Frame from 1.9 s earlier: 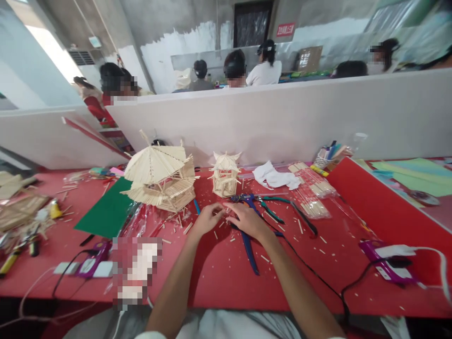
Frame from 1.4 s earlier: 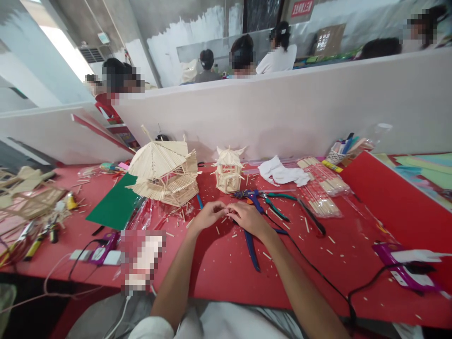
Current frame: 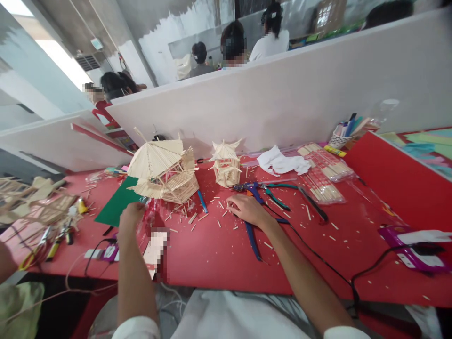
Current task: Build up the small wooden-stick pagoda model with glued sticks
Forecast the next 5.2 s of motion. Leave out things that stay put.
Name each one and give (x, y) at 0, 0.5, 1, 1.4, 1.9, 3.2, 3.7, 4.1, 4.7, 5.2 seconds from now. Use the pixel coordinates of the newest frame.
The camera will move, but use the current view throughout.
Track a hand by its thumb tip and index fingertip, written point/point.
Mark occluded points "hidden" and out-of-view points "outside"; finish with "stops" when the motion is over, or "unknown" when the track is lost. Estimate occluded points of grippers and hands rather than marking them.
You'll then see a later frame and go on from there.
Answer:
blue-handled cutter: (251, 233) (251, 233) (251, 233) (251, 233) (251, 233) (248, 213) (229, 206) (231, 205) (231, 203) (230, 200)
short wooden stick: hidden hidden hidden hidden (223, 204) (216, 192) (218, 190) stops
left hand: (147, 207)/(144, 208) (147, 233)/(147, 230) (159, 213)/(149, 207) (153, 206)/(148, 201) (223, 205)/(225, 203) (218, 191)/(218, 195) (218, 190)/(220, 196) stops
right hand: (229, 208)/(227, 205) (228, 210)/(226, 206) (228, 209)/(226, 207) (229, 208)/(227, 205) (227, 205)/(225, 202) (253, 222)/(257, 211) (228, 203)/(227, 209) (230, 206)/(229, 209) (231, 206)/(229, 210) (231, 206)/(228, 206)

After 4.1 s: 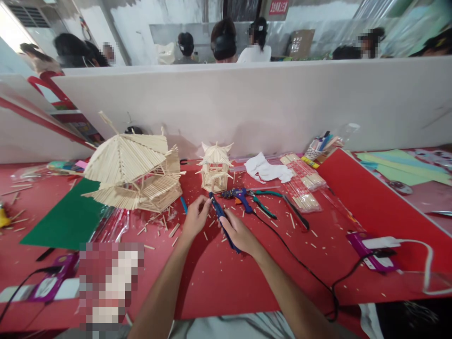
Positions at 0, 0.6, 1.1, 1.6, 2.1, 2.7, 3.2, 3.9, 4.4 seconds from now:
blue-handled cutter: (222, 217) (222, 214) (221, 211) (220, 210) (219, 210) (218, 210) (217, 210) (222, 206) (221, 207)
short wooden stick: (209, 198) (210, 198) (210, 198) (210, 199) (209, 199) (209, 199) (209, 199) (205, 204) (199, 196)
left hand: (210, 200)/(210, 208) (211, 200)/(211, 208) (211, 201)/(210, 209) (211, 201)/(211, 209) (210, 201)/(211, 208) (210, 200)/(211, 208) (209, 201)/(210, 208) (206, 201)/(202, 208) (202, 197)/(198, 194)
right hand: (221, 217)/(218, 219) (221, 217)/(219, 221) (222, 217)/(217, 217) (222, 217)/(216, 216) (222, 217)/(215, 214) (221, 217)/(216, 212) (220, 216)/(215, 212) (226, 211)/(221, 211) (225, 213)/(221, 213)

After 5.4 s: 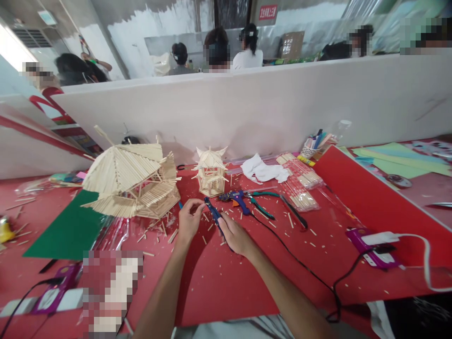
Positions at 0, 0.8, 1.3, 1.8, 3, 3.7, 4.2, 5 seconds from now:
blue-handled cutter: (215, 216) (216, 215) (216, 215) (216, 216) (216, 215) (229, 212) (237, 229) (243, 236)
short wooden stick: (203, 203) (204, 203) (204, 204) (204, 203) (206, 204) (198, 202) (206, 216) (209, 215)
left hand: (203, 204)/(203, 205) (203, 204)/(203, 205) (204, 204)/(204, 205) (205, 204)/(204, 205) (205, 205)/(205, 206) (199, 203)/(198, 202) (204, 217)/(207, 218) (209, 214)/(209, 215)
right hand: (220, 218)/(216, 224) (220, 218)/(216, 222) (220, 219)/(217, 224) (220, 218)/(217, 225) (221, 219)/(217, 222) (232, 220)/(237, 218) (237, 233)/(246, 226) (211, 215)/(210, 218)

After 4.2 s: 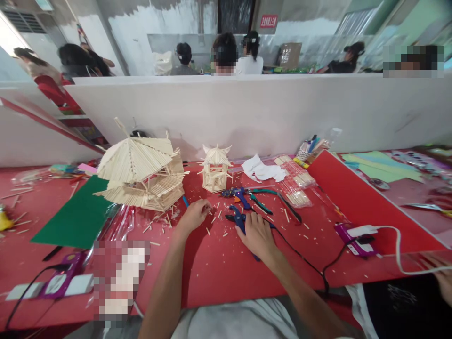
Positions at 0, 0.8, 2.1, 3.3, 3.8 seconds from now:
short wooden stick: (210, 209) (214, 207) hidden (203, 198) (205, 184)
right hand: (239, 225)/(247, 219) (216, 207)/(215, 210) (220, 223)/(220, 228) (243, 192)/(243, 193) (236, 197)/(239, 201)

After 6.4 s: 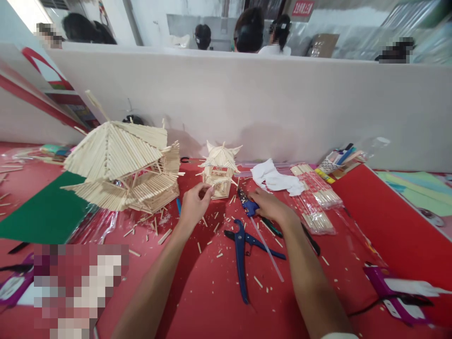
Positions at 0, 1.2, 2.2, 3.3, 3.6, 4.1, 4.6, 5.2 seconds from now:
blue-purple hot glue gun: (249, 204) (260, 203) (266, 206) stops
short wooden stick: (210, 187) (211, 188) (203, 188) stops
left hand: (213, 189)/(214, 192) (212, 191)/(211, 194) (210, 195)/(209, 189) (201, 188)/(200, 187) stops
right hand: (257, 211)/(250, 205) (261, 210)/(257, 204) (226, 194)/(223, 191) (222, 194)/(224, 195) stops

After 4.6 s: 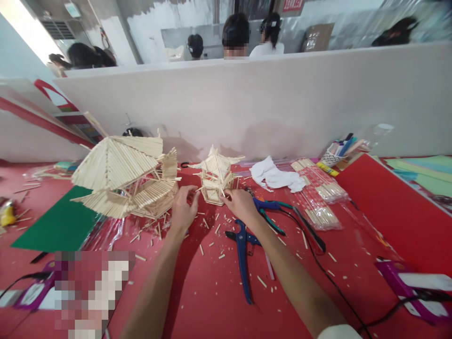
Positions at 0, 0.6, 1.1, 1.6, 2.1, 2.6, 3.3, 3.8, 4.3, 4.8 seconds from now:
left hand: (198, 193)/(197, 189) (198, 193)/(198, 191) (198, 193)/(196, 190) (197, 193)/(196, 191) (197, 193)/(197, 192) (198, 194)/(197, 190) (198, 222)/(208, 223) (211, 248)/(210, 247) (208, 239)/(212, 237) (215, 235)/(220, 239)
right hand: (221, 197)/(224, 198) (221, 197)/(225, 199) (221, 197)/(225, 198) (221, 196)/(225, 198) (221, 197)/(225, 199) (221, 196)/(225, 198) (224, 194)/(227, 195) (224, 197)/(227, 197) (249, 194)/(249, 194) (264, 210)/(259, 200)

